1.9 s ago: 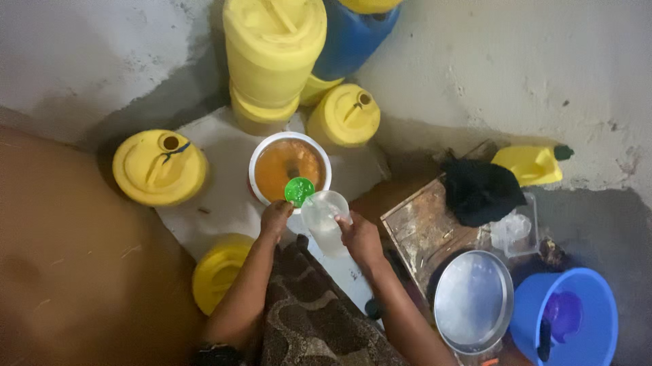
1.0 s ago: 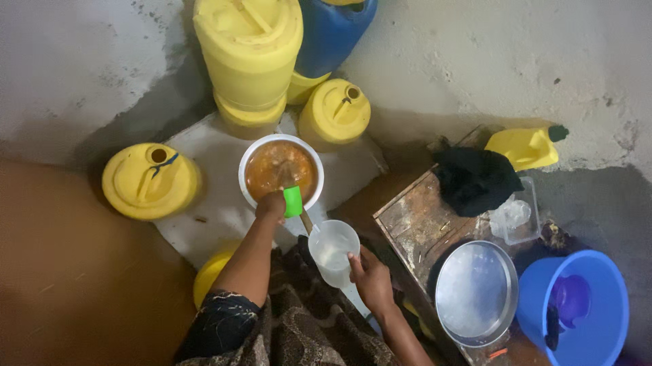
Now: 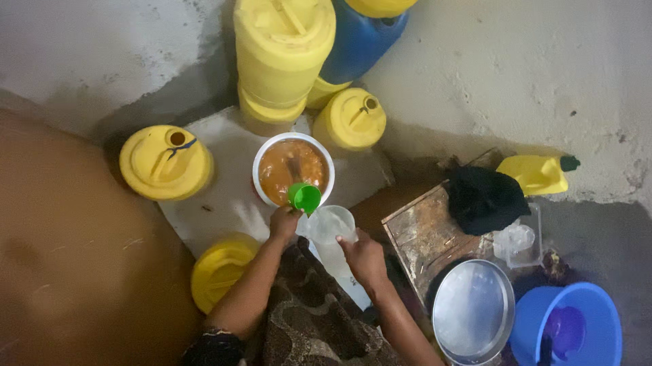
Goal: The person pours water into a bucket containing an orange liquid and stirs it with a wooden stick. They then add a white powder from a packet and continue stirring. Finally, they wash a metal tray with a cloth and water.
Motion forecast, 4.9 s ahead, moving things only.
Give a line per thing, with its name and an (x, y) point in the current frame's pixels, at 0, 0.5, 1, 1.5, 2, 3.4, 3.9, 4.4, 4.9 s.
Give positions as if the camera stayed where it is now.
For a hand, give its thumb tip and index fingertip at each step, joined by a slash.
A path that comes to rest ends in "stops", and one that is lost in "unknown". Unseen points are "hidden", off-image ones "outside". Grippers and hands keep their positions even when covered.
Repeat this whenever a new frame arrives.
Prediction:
green plastic mug: (305, 197) (306, 196) (304, 197) (306, 197) (306, 198) (305, 195) (299, 189) (312, 185) (350, 171)
clear plastic jug: (332, 236) (336, 236) (336, 234) (338, 234) (337, 234) (371, 230) (461, 225) (466, 223) (456, 227)
left hand: (304, 209)/(297, 214) (305, 209)/(299, 213) (302, 207)/(298, 208) (305, 209)/(302, 209) (306, 208)/(302, 211) (302, 207)/(302, 214) (296, 190)/(292, 199) (296, 184)/(305, 196) (334, 173)/(341, 186)
right hand: (338, 238)/(351, 233) (336, 229)/(357, 222) (335, 227)/(357, 218) (335, 226)/(354, 224) (333, 224)/(355, 220) (397, 250)/(399, 237) (482, 251)/(477, 245) (487, 256)/(472, 250) (471, 256)/(456, 256)

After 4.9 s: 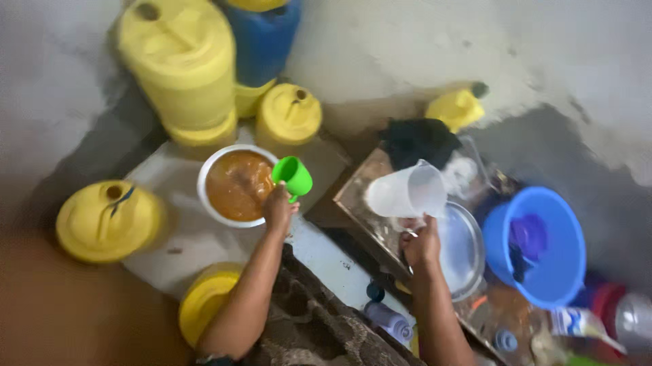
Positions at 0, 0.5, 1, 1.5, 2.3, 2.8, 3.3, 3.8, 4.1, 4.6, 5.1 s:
green plastic mug: (292, 176) (395, 178) (386, 178) (273, 245) stops
clear plastic jug: (407, 192) (432, 202) (428, 175) (265, 258) stops
wooden cooking spoon: (260, 190) (260, 190) (260, 190) (260, 190) (239, 193) (223, 174) (260, 197) (244, 228) (210, 228) (219, 153) (244, 158)
left hand: (278, 183)/(290, 193) (381, 185)/(365, 183) (375, 187)/(363, 194) (365, 189)/(358, 201) (203, 225)/(212, 231) (208, 211)/(201, 222) (206, 210)/(205, 217) (200, 202)/(209, 218) (181, 211)/(208, 209) (176, 217)/(194, 207) (179, 213)/(197, 209)
right hand: (427, 213)/(415, 218) (435, 222)/(422, 226) (426, 192)/(409, 200) (434, 205)/(437, 204) (262, 209)/(264, 202) (243, 172)/(231, 171) (277, 202)/(285, 198) (252, 226)/(270, 234) (214, 222)/(212, 224) (241, 125)/(230, 122) (248, 133)/(238, 136)

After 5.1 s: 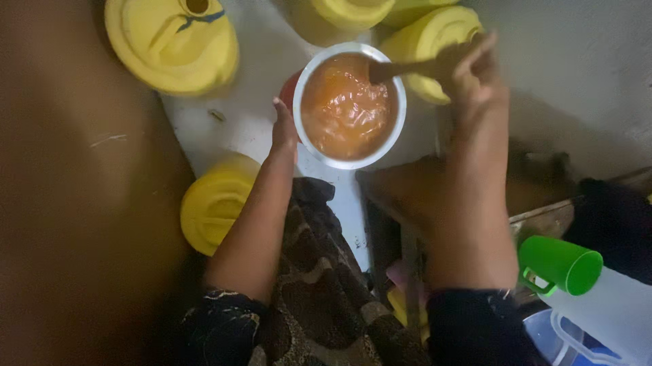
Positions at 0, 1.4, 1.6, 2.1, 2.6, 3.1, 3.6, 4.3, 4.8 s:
wooden cooking spoon: (420, 67) (355, 77) (321, 97) (327, 125) (331, 161) (369, 140) (341, 136) (376, 102) (383, 161)
left hand: (275, 99)/(292, 110) (273, 105)/(299, 112) (269, 99)/(300, 109) (254, 110)/(281, 115) (252, 109)/(278, 114) (263, 97)/(284, 89) (260, 94)/(297, 80) (284, 94)/(292, 74) (283, 91)/(295, 78)
right hand: (459, 26)/(436, 26) (372, 74)/(360, 76) (328, 102)/(324, 102) (331, 146)/(325, 141) (337, 178)/(329, 173) (371, 167)/(369, 167) (344, 177)/(343, 144) (389, 135)/(386, 124) (388, 176)/(390, 156)

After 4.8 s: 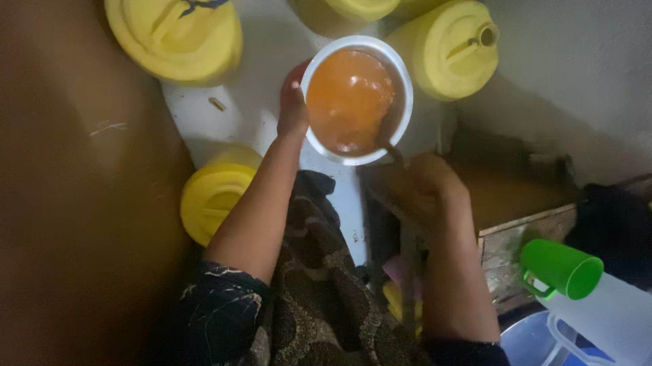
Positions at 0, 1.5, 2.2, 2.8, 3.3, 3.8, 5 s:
wooden cooking spoon: (395, 153) (383, 112) (403, 124) (402, 112) (372, 106) (404, 123) (363, 146)
left hand: (295, 80)/(307, 68) (313, 100)/(295, 103) (323, 102)/(302, 103) (322, 93)/(292, 82) (317, 93)/(281, 87) (313, 95)/(304, 77) (311, 101)/(281, 104)
right hand: (397, 169)/(399, 150) (383, 151)/(393, 128) (415, 139)/(412, 131) (409, 133)/(406, 119) (385, 130)/(381, 114) (424, 158)/(423, 142) (363, 169)/(363, 133)

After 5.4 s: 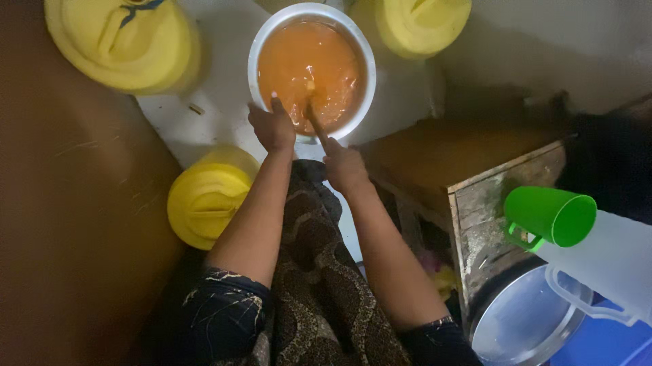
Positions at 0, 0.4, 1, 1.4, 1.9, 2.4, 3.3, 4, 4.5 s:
wooden cooking spoon: (321, 134) (316, 123) (338, 119) (343, 121) (337, 161) (374, 156) (395, 140) (344, 109) (351, 131)
left hand: (274, 95)/(248, 102) (267, 97)/(244, 103) (264, 95)/(236, 100) (262, 79)/(239, 60) (231, 40)/outside (216, 28)/outside (258, 268)/(417, 244) (241, 230)/(367, 205) (199, 181)/(291, 157)
right hand: (327, 159)/(328, 139) (328, 154)/(327, 143) (348, 162)/(351, 152) (352, 174)/(358, 161) (373, 251)/(387, 220) (395, 255)/(401, 233) (376, 231)/(392, 207) (342, 159)/(350, 149) (352, 194)/(379, 180)

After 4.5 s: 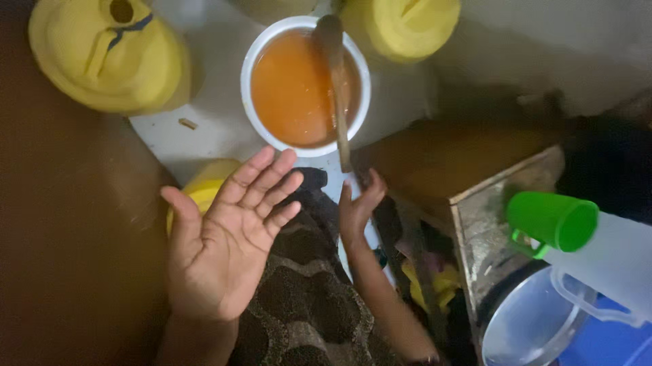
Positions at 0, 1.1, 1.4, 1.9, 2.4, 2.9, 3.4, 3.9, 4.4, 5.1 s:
white and blue powder packet: hidden outside outside outside outside outside outside outside (316, 316) (282, 190)
white plastic spoon: hidden outside outside outside outside outside outside hidden hidden (388, 266)
left hand: (164, 188)/(270, 155) outside outside outside outside outside unknown

